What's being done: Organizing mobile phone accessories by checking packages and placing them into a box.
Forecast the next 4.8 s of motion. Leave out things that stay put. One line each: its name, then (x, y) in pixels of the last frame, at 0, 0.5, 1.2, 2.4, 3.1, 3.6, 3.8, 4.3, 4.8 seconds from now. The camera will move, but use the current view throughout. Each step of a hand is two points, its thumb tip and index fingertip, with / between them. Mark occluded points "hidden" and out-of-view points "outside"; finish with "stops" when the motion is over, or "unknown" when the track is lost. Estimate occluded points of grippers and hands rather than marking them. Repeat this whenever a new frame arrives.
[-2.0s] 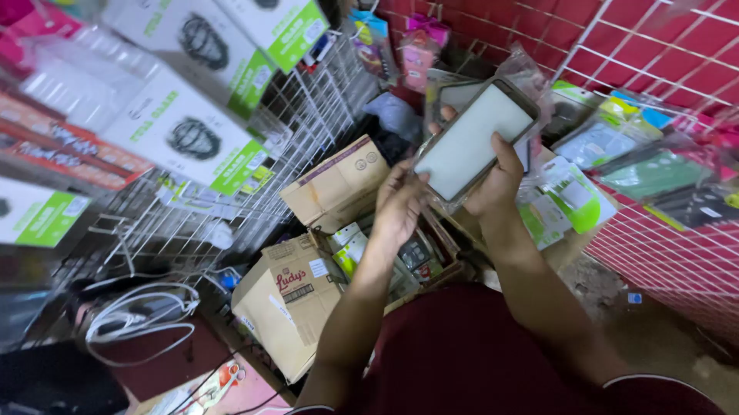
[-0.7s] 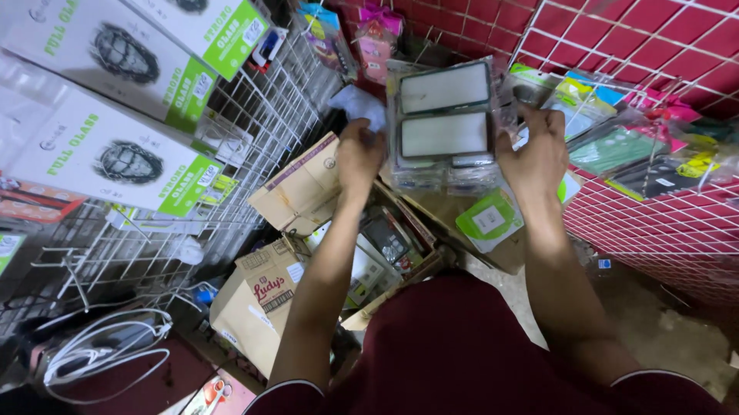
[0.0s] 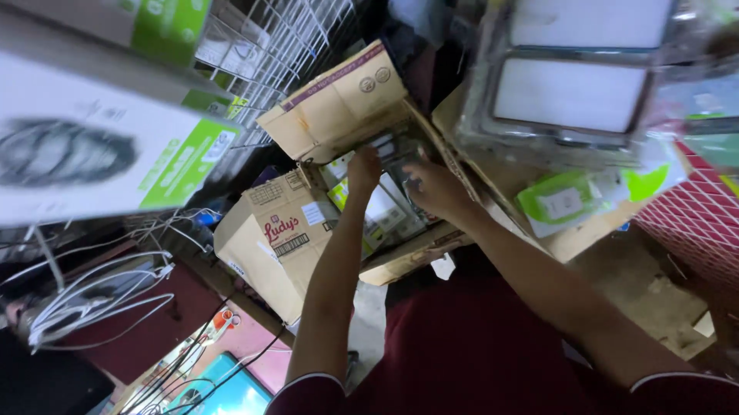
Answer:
green-edged phone case with yellow-tab sleeve: hidden (406, 162) (408, 160) (405, 173) (479, 150) (490, 129) (489, 130) (488, 120) (482, 134)
left hand: (373, 156)/(375, 150) (387, 151)/(380, 134) (388, 174)/(397, 161) (391, 169)/(376, 146) (464, 246)/(441, 225) (478, 224)/(445, 218) (470, 216)/(446, 213) (463, 207)/(448, 201) (459, 197)/(439, 188)
right hand: (407, 186)/(406, 168) (418, 190)/(420, 166) (421, 189)/(430, 196) (429, 154)/(406, 149) (500, 159)/(455, 117) (502, 143)/(490, 101) (506, 144)/(496, 95) (506, 132)/(483, 96) (472, 175)/(461, 117)

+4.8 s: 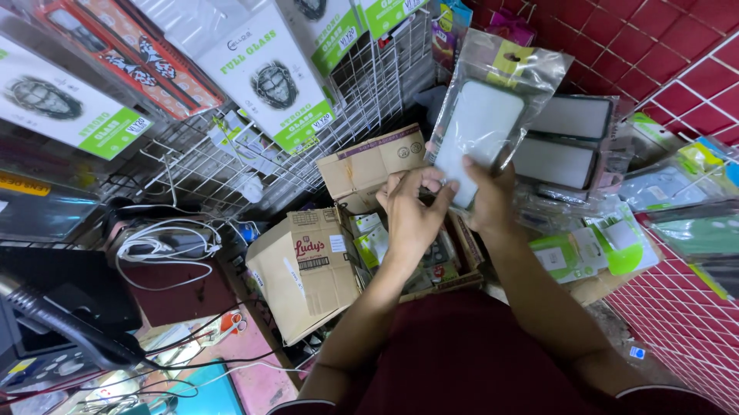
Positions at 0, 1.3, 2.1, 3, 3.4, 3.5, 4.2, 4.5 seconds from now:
green-edged phone case with yellow-tab sleeve: (477, 141) (487, 127) (470, 162) (476, 128) (486, 130) (489, 133) (600, 112) (590, 124)
left hand: (455, 189)/(442, 179) (443, 198)/(438, 198) (423, 200)/(423, 191) (429, 172)/(419, 163) (439, 175)/(413, 148) (442, 178)/(439, 167) (560, 138)/(549, 131) (561, 146)/(551, 129)
right hand: (465, 162)/(466, 129) (528, 119)/(477, 98) (548, 122)/(527, 94) (506, 145)/(468, 129) (496, 152)/(479, 126) (500, 153)/(484, 131) (613, 124)/(623, 106) (610, 132)/(627, 120)

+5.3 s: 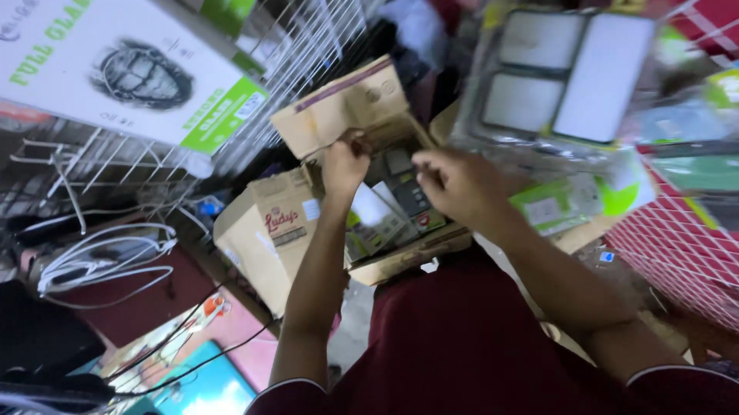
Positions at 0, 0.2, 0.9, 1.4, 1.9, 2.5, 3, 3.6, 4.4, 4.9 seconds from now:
black phone case with yellow-tab sleeve: (406, 182) (406, 182) (398, 183) (375, 157) (422, 135) (457, 127) (472, 140) (515, 130) (506, 151) (488, 186)
left hand: (364, 148)/(362, 137) (366, 165)/(367, 163) (380, 166)/(379, 158) (331, 152)/(334, 139) (383, 180)/(365, 136) (411, 217)/(397, 201) (449, 229)/(442, 206) (460, 244)/(463, 230) (433, 196)/(431, 204) (423, 218)/(421, 200)
right hand: (421, 175)/(419, 155) (401, 204)/(399, 192) (407, 207)/(406, 195) (403, 170)/(378, 183) (442, 159)/(441, 101) (475, 145)/(456, 109) (502, 150)/(430, 112) (571, 88)/(479, 74) (599, 131)/(495, 76) (616, 94)/(533, 64)

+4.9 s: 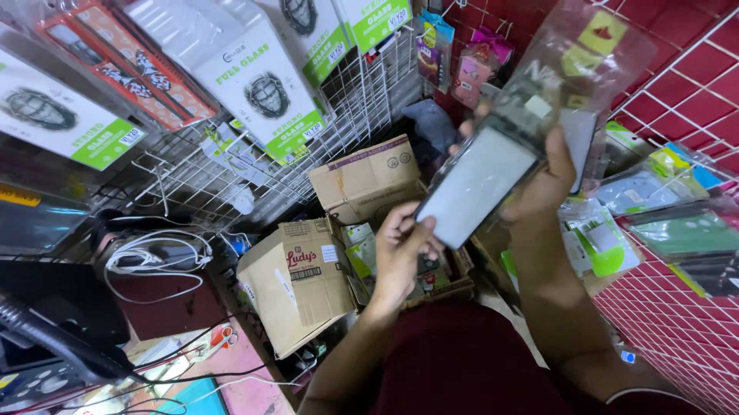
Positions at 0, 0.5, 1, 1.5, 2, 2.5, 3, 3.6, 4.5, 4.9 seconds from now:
black phone case with yellow-tab sleeve: (477, 184) (425, 193) (476, 154) (494, 141) (518, 133) (492, 137) stops
grey-green phone case with red NEW-tab sleeve: hidden hidden hidden hidden hidden hidden (401, 226) (412, 240) (387, 222) (383, 179)
left hand: (430, 220)/(429, 208) (383, 227)/(380, 214) (445, 196)/(420, 178) (470, 149)/(469, 142) (500, 137)/(492, 137) (456, 137)/(453, 128) (385, 216)/(384, 214) (404, 240)/(406, 221) (362, 211)/(368, 206) (353, 211)/(346, 192)
right hand: (560, 125)/(505, 106) (543, 132)/(528, 87) (483, 173)/(448, 141) (509, 154)/(516, 123) (544, 140)/(556, 118) (512, 144)/(514, 122) (406, 236)/(401, 226) (412, 254)/(421, 230) (407, 229)/(411, 203) (419, 184)/(416, 176)

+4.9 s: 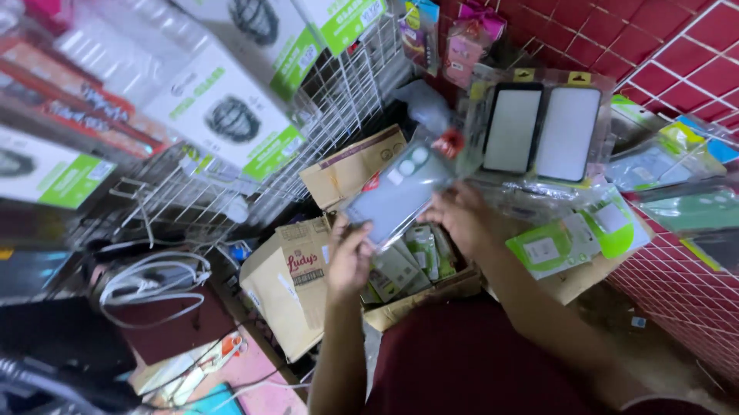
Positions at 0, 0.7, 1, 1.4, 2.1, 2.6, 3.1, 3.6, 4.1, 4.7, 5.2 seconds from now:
grey-green phone case with red NEW-tab sleeve: (400, 194) (405, 177) (418, 164) (434, 169) (441, 166) (434, 200) (393, 249) (444, 164) (484, 151) (560, 89) (567, 94)
left hand: (368, 228)/(359, 207) (399, 237)/(385, 215) (401, 234)/(392, 223) (417, 268)/(418, 257) (410, 225)/(410, 229) (408, 250)/(410, 244) (358, 282)/(361, 273) (413, 205)/(406, 193) (427, 193)/(426, 182) (512, 75)/(510, 71) (516, 67)/(504, 54)
right hand: (438, 193)/(433, 183) (439, 173)/(452, 123) (454, 155)/(443, 121) (483, 123)/(421, 126) (510, 137)/(429, 122) (500, 136)/(432, 115) (537, 111)/(514, 64) (492, 155)/(430, 126) (503, 155)/(470, 117) (610, 105)/(615, 99) (632, 114)/(661, 97)

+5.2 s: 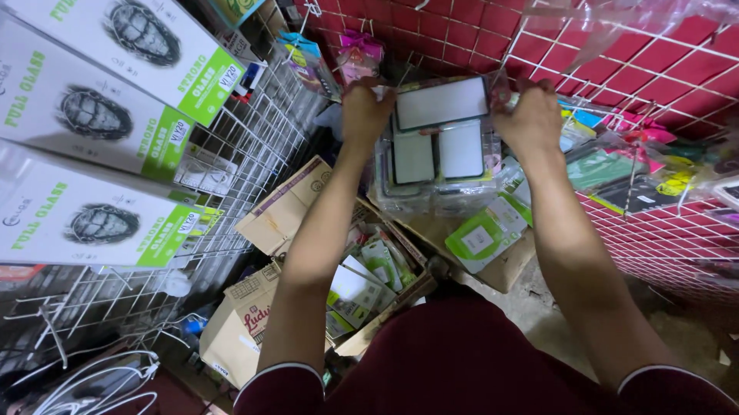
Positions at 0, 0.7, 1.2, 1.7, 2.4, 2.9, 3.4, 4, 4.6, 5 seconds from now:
grey-green phone case with red NEW-tab sleeve: (441, 103) (404, 129) stops
dark green phone case with red-tab sleeve: hidden hidden hidden (365, 242) (336, 252) (355, 287) (341, 300) (320, 286) (310, 258) (306, 252)
left hand: (390, 90)/(376, 81) (291, 238)/(290, 231) (353, 251)/(351, 242) (353, 233)/(345, 221) (327, 260)/(315, 249) (339, 285)/(340, 284) (327, 301)/(321, 300) (285, 283)/(284, 254) (310, 319)/(287, 298) (330, 318)/(306, 305)
right hand: (499, 106)/(517, 85) (324, 276)/(321, 263) (378, 275)/(376, 260) (375, 256)/(372, 242) (368, 249)/(366, 243) (374, 283)/(379, 272) (369, 290)/(371, 275) (339, 283)/(315, 303) (320, 267)/(290, 249) (336, 224)/(292, 231)

